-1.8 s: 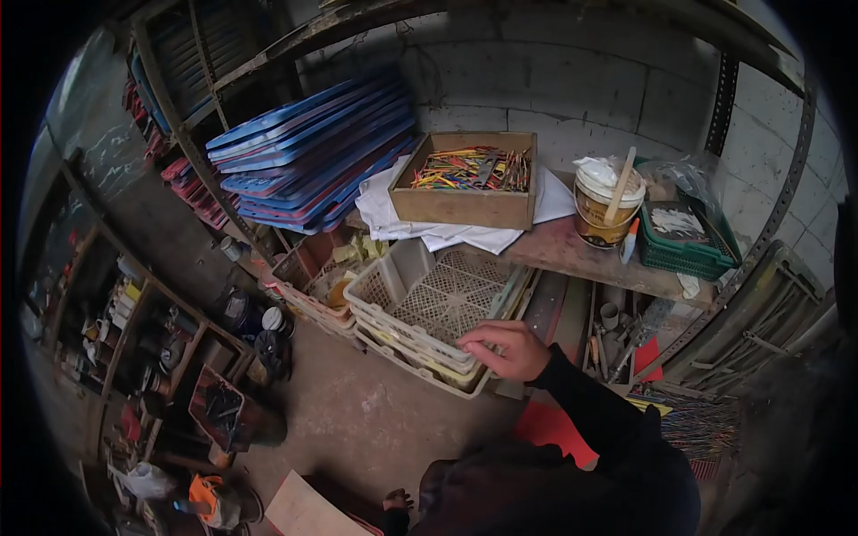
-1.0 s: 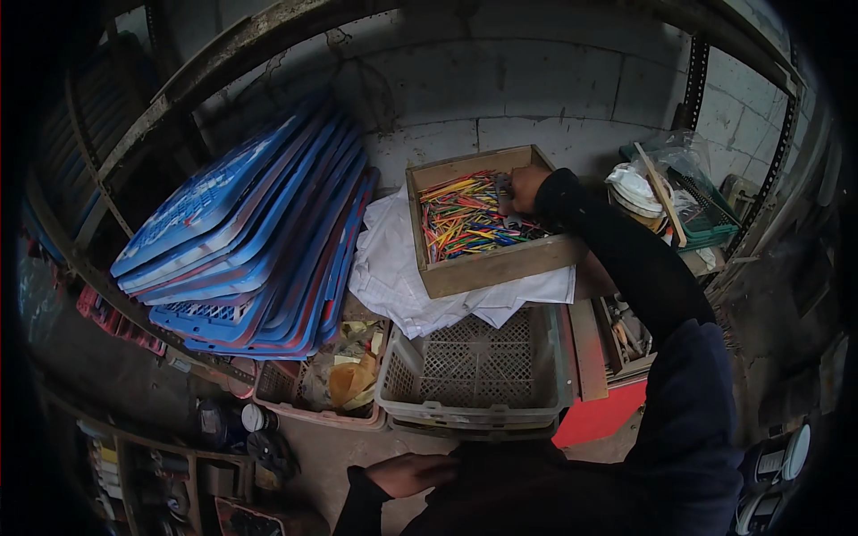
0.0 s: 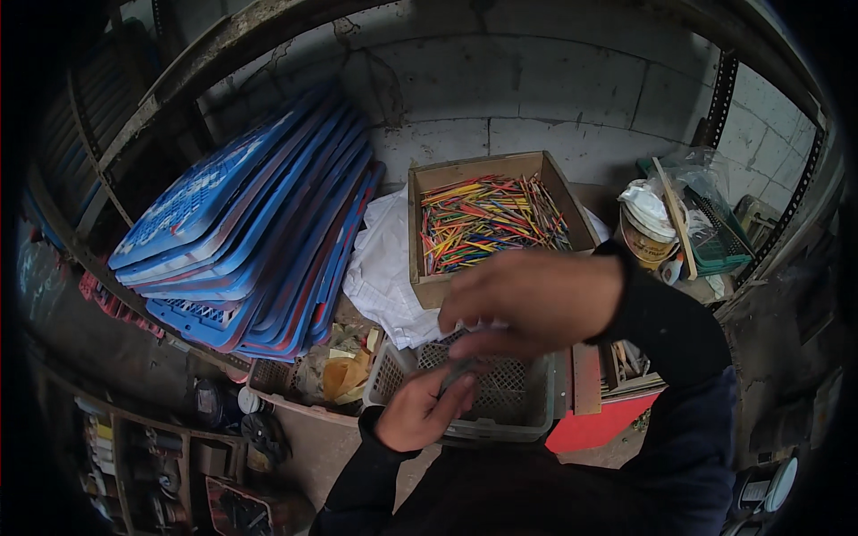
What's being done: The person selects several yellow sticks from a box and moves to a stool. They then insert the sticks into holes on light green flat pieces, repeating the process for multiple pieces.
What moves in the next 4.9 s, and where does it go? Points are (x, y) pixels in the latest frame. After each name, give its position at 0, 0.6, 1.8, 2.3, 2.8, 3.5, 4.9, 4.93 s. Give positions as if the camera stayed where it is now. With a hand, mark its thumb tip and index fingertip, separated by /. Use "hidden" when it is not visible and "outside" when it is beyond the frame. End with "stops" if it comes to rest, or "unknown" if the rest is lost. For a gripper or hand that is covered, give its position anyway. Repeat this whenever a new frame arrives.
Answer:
flat metal wrench: (459, 371) (460, 415) (428, 412) (361, 344) (370, 292) (367, 285) (357, 353) (358, 354)
bunch of yellow sticks: hidden hidden hidden (415, 248) (413, 279) (414, 278) (387, 349) (387, 350)
left hand: (467, 384)/(481, 369) (468, 433)/(477, 423) (445, 422)/(450, 414) (399, 343)/(402, 331) (417, 297)/(415, 288) (413, 291)/(411, 279) (389, 362)/(395, 357) (390, 362)/(395, 357)
right hand: (470, 354)/(454, 333) (544, 189)/(538, 189) (485, 218)/(481, 214) (456, 277)/(459, 271) (444, 316)/(445, 308) (439, 308)/(440, 308) (483, 249)/(473, 237) (484, 250)/(474, 237)

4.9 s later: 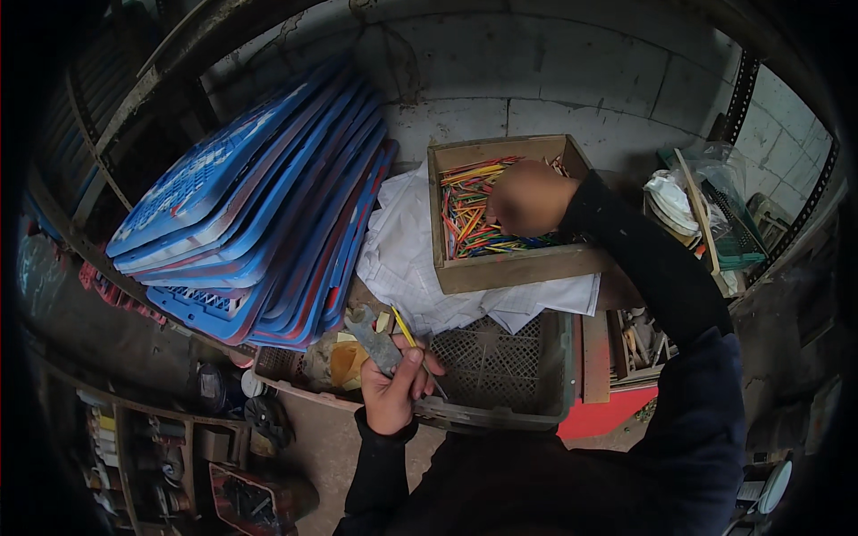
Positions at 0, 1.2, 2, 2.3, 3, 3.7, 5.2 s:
flat metal wrench: (375, 342) (377, 341) (372, 349) (371, 348) (369, 352) stops
bunch of yellow sticks: (409, 338) (412, 334) (403, 341) (403, 340) (399, 342) (393, 345) (400, 344)
left hand: (411, 351)/(417, 345) (414, 349)/(423, 343) (408, 356)/(418, 354) (408, 355)/(416, 355) (404, 357)/(413, 358) (397, 362)/(406, 356) (404, 361)/(415, 358)
right hand: (508, 233)/(498, 219) (513, 136)/(514, 139) (555, 202)/(550, 201) (544, 205)/(539, 203) (549, 186)/(545, 186) (493, 193)/(485, 179) (502, 115)/(495, 115)

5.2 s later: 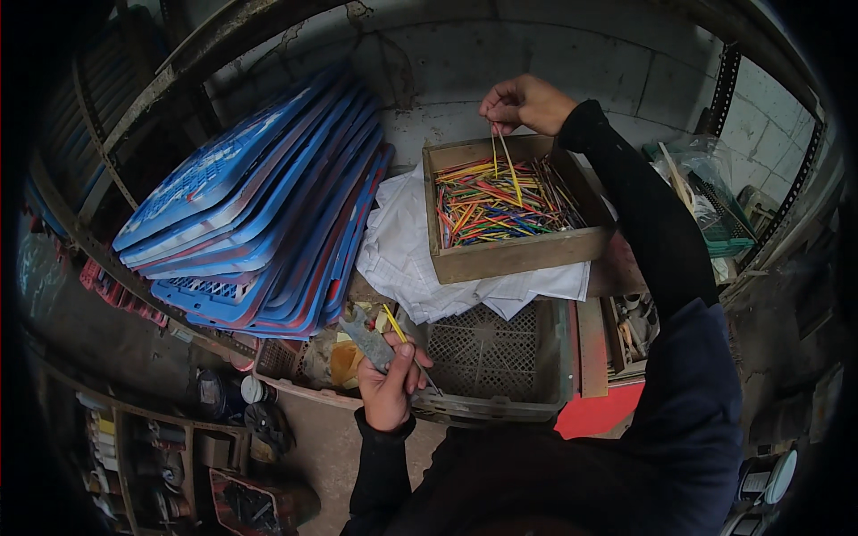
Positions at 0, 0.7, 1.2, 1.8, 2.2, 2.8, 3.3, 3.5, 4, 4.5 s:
flat metal wrench: (369, 342) (375, 339) (395, 304) (431, 301) (427, 300) (421, 308) (414, 316) (417, 318) (388, 332) (365, 339)
bunch of yellow sticks: (398, 330) (406, 327) (428, 293) (451, 303) (449, 302) (439, 310) (433, 315) (434, 316) (404, 324) (382, 335)
red and yellow stick: (509, 163) (524, 165) (480, 237) (459, 297) (462, 296) (460, 307) (449, 308) (456, 308) (463, 172) hidden
left hand: (403, 346)/(413, 343) (410, 345)/(419, 341) (436, 312)/(444, 294) (473, 311)/(477, 314) (469, 312)/(480, 313) (461, 319)/(473, 319) (453, 324)/(465, 323) (456, 326)/(467, 321) (419, 333)/(437, 327) (399, 339)/(415, 334)
right hand: (490, 114)/(484, 115) (500, 116)/(491, 95) (460, 170)/(441, 142) (450, 269)/(431, 227) (457, 275)/(442, 228) (450, 276)/(440, 261) (447, 283)/(439, 287) (448, 291)/(444, 299) (498, 168)/(498, 166) (471, 193)/(464, 189)

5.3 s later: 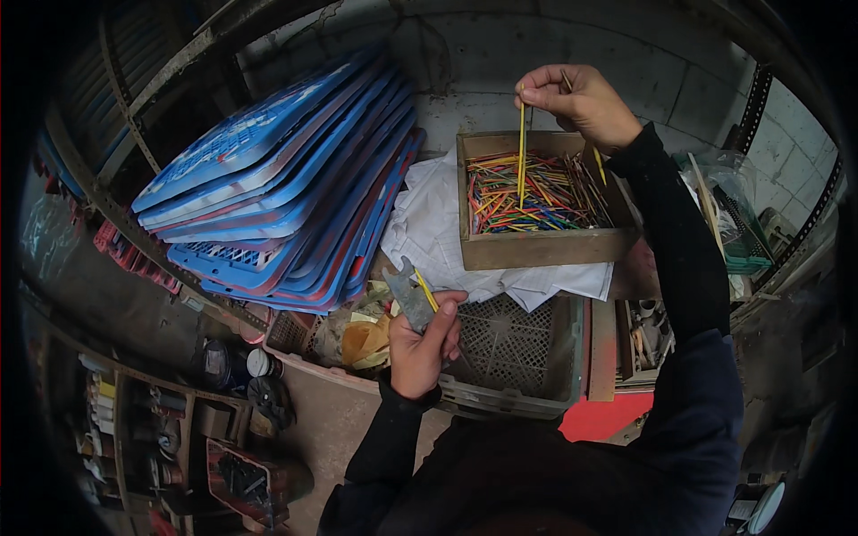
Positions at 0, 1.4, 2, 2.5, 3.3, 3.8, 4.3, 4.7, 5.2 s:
flat metal wrench: (410, 297) (609, 335) (639, 419) (700, 443) (772, 449) (793, 444) hidden (822, 383) hidden
bunch of yellow sticks: (429, 295) (618, 350) (643, 434) (704, 450) (767, 462) (787, 458) hidden hidden hidden
yellow stick: (521, 154) (642, 358) (706, 432) (703, 470) hidden hidden hidden hidden hidden
left hand: (450, 304)/(464, 297) (626, 366)/(631, 367) (642, 463)/(653, 443) (705, 461)/(703, 463) (770, 459)/(765, 466) (791, 455)/(784, 461) unknown
right hand: (523, 96)/(523, 94) (663, 328)/(666, 306) (710, 468)/(710, 462) (703, 499)/(702, 500) (750, 510)/(746, 502) unknown

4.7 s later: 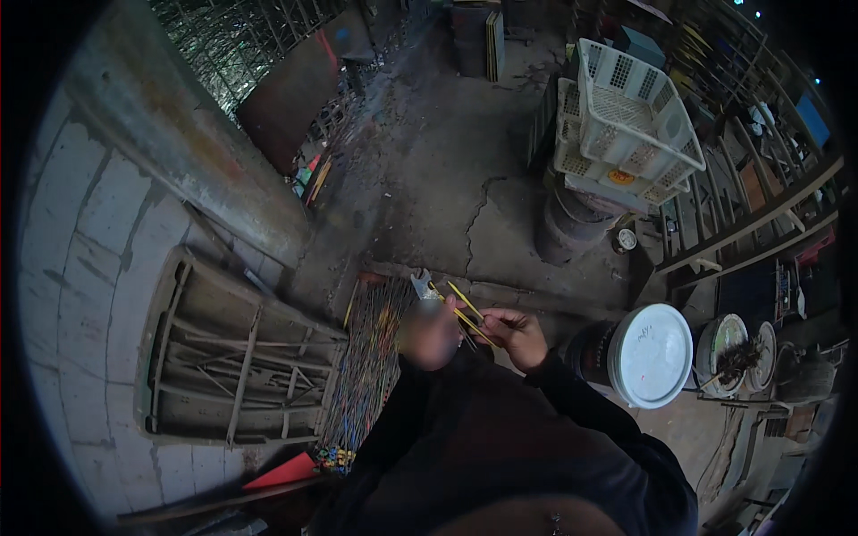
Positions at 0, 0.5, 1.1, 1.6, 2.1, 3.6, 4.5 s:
flat metal wrench: (425, 288) (435, 149) (487, 67) (476, 30) (502, 12) (605, 15) (660, 39)
bunch of yellow sticks: (460, 315) (455, 160) (496, 72) (482, 34) (505, 15) (603, 18) (659, 42)
left hand: (449, 297)/(461, 306) (456, 150)/(464, 159) (497, 69)/(501, 77) (482, 32)/(486, 37) (507, 15)/(508, 18) (606, 17)/(606, 20) (661, 41)/(661, 44)
right hand: (489, 320)/(479, 312) (469, 169)/(464, 175) (500, 78)/(495, 82) (484, 35)/(478, 38) (505, 18)/(500, 19) (599, 39)/(594, 39) (650, 80)/(647, 84)

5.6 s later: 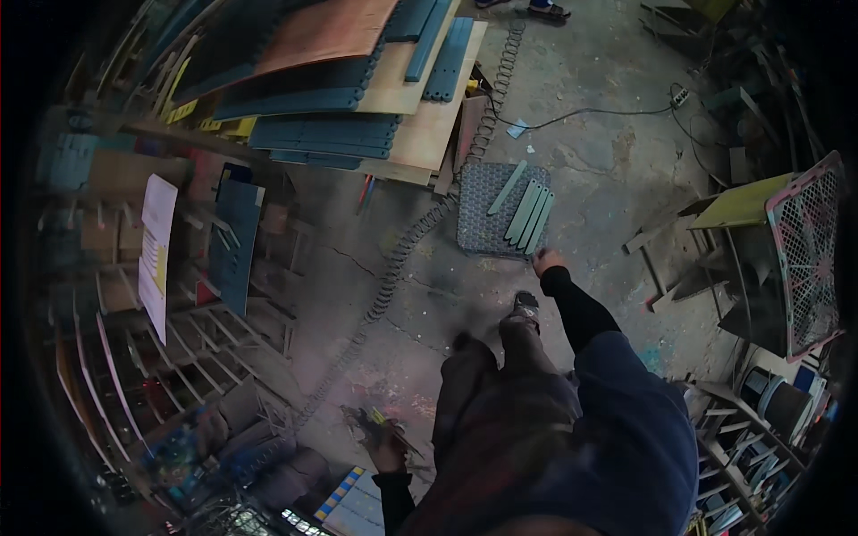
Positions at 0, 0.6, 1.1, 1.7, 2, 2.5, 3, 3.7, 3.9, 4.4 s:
flat metal wrench: (362, 425) (327, 376) (342, 340) (419, 262) (430, 236) (442, 250) (454, 248) (470, 247) (463, 215) hidden
bunch of yellow sticks: (387, 426) (341, 383) (356, 355) (430, 274) (442, 248) (457, 257) (467, 252) (484, 251) (476, 226) (487, 170)
light green flat strip: (507, 188) (511, 187) (525, 209) (494, 204) stops
left hand: (386, 421)/(393, 421) (342, 377)/(348, 381) (356, 345)/(362, 352) (430, 269)/(436, 276) (441, 241)/(448, 245) (455, 253)/(463, 254) (468, 254)/(473, 253) (485, 257)/(487, 256) (478, 228)/(479, 230) (480, 177)/(473, 172)
right hand: (533, 256)/(540, 256) (493, 213)/(498, 206) (510, 239)/(515, 230) (480, 236)/(485, 224) (483, 233)/(487, 222) (471, 271)/(473, 265) (472, 270)/(470, 274) (484, 269)/(478, 272) (484, 260)/(479, 255) (497, 281)/(494, 275)

